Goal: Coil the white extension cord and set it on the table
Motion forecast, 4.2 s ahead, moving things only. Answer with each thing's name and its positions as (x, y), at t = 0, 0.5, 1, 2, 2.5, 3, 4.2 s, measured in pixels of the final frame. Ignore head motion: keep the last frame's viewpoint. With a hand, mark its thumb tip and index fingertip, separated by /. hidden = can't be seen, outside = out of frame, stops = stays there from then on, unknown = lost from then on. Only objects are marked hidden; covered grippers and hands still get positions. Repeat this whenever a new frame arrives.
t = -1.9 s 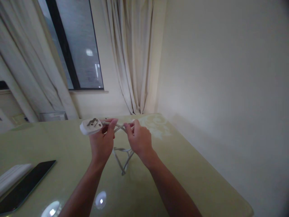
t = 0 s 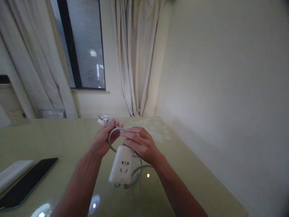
white extension cord: (123, 157) (153, 170) (161, 142) (152, 131) (153, 129) (143, 131) (129, 126)
left hand: (116, 121)/(116, 123) (94, 121)/(93, 126) (135, 132)/(134, 142) (151, 154)/(140, 144) (152, 152)/(147, 137) (129, 131)/(119, 114) (71, 111)/(74, 120)
right hand: (125, 146)/(119, 147) (172, 175)/(169, 177) (158, 126)/(159, 127) (146, 118)/(146, 120) (148, 118)/(148, 119) (150, 116)/(152, 119) (152, 119)/(152, 123)

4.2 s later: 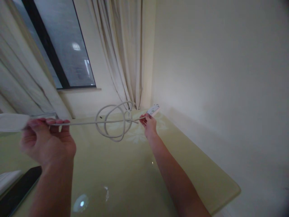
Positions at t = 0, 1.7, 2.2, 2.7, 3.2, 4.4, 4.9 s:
white extension cord: (115, 122) (119, 158) (109, 155) (90, 149) stops
left hand: (40, 114)/(48, 124) (132, 146)/(133, 139) (126, 157)/(132, 142) (104, 154)/(114, 138) (120, 156)/(124, 149) (124, 158)/(119, 169) (96, 152)/(98, 145)
right hand: (145, 111)/(145, 115) (123, 147)/(120, 139) (152, 146)/(148, 143) (149, 146)/(144, 143) (143, 143)/(140, 140) (135, 150)/(133, 149) (135, 150)/(133, 147)

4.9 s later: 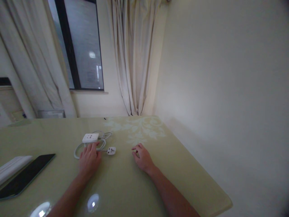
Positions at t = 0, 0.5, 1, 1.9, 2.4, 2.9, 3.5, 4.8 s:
white extension cord: (94, 143) (93, 143) (98, 145) (125, 152) (125, 153) (127, 153) (126, 153) (125, 151)
left hand: (98, 149)/(100, 144) (97, 151)/(101, 146) (104, 151)/(105, 152) (122, 169)/(132, 159) (120, 156)/(120, 146) (123, 158)/(122, 147) (122, 154)/(115, 145) (113, 149)/(111, 145)
right hand: (133, 153)/(131, 150) (132, 155)/(130, 153) (130, 157)/(129, 153) (129, 150)/(131, 146) (129, 153)/(130, 145) (126, 153)/(127, 147) (127, 153)/(128, 144) (153, 137)/(151, 139)

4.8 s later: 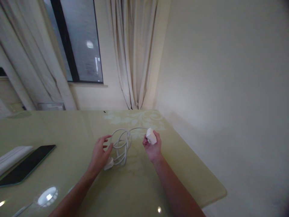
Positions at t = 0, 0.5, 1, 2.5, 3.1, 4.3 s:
white extension cord: (124, 143) (128, 144) (111, 136) (112, 140) (122, 145) (119, 144)
left hand: (113, 142)/(111, 137) (128, 166)/(131, 160) (92, 137)/(98, 141) (93, 133)/(98, 138) (116, 145)/(114, 154) (115, 144)/(115, 138)

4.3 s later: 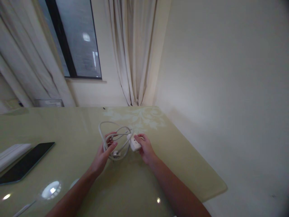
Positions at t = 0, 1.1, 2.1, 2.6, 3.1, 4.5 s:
white extension cord: (119, 141) (128, 147) (133, 145) (131, 149) (115, 141) (128, 141)
left hand: (115, 141)/(115, 134) (126, 163)/(132, 153) (118, 151)/(120, 141) (110, 148)/(114, 147) (93, 145)/(98, 139) (111, 140)/(108, 136)
right hand: (134, 136)/(137, 137) (144, 129)/(136, 139) (152, 128)/(156, 124) (151, 131)/(152, 126) (151, 137)/(147, 128) (158, 130)/(157, 123)

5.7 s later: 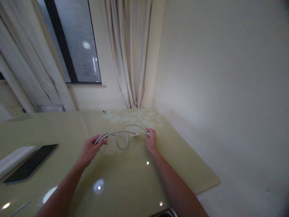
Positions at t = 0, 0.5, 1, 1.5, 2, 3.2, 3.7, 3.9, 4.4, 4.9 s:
white extension cord: (123, 135) (125, 129) (114, 136) (111, 124) (123, 123) (122, 137) (123, 136) (123, 136) (127, 139) (133, 136)
left hand: (107, 138)/(106, 142) (106, 107)/(110, 110) (98, 104)/(103, 103) (95, 102)/(101, 100) (106, 107)/(110, 113) (107, 112)/(115, 111) (113, 110)/(115, 118) (107, 108)/(112, 117) (96, 113)/(100, 111) (101, 118)/(100, 117)
right hand: (148, 135)/(145, 128) (146, 136)/(144, 129) (146, 137)/(145, 135) (116, 112)/(114, 112) (144, 98)/(141, 102) (111, 118)/(107, 120) (114, 117)/(114, 108) (119, 111)/(117, 114) (156, 99)/(154, 96) (167, 99)/(169, 88)

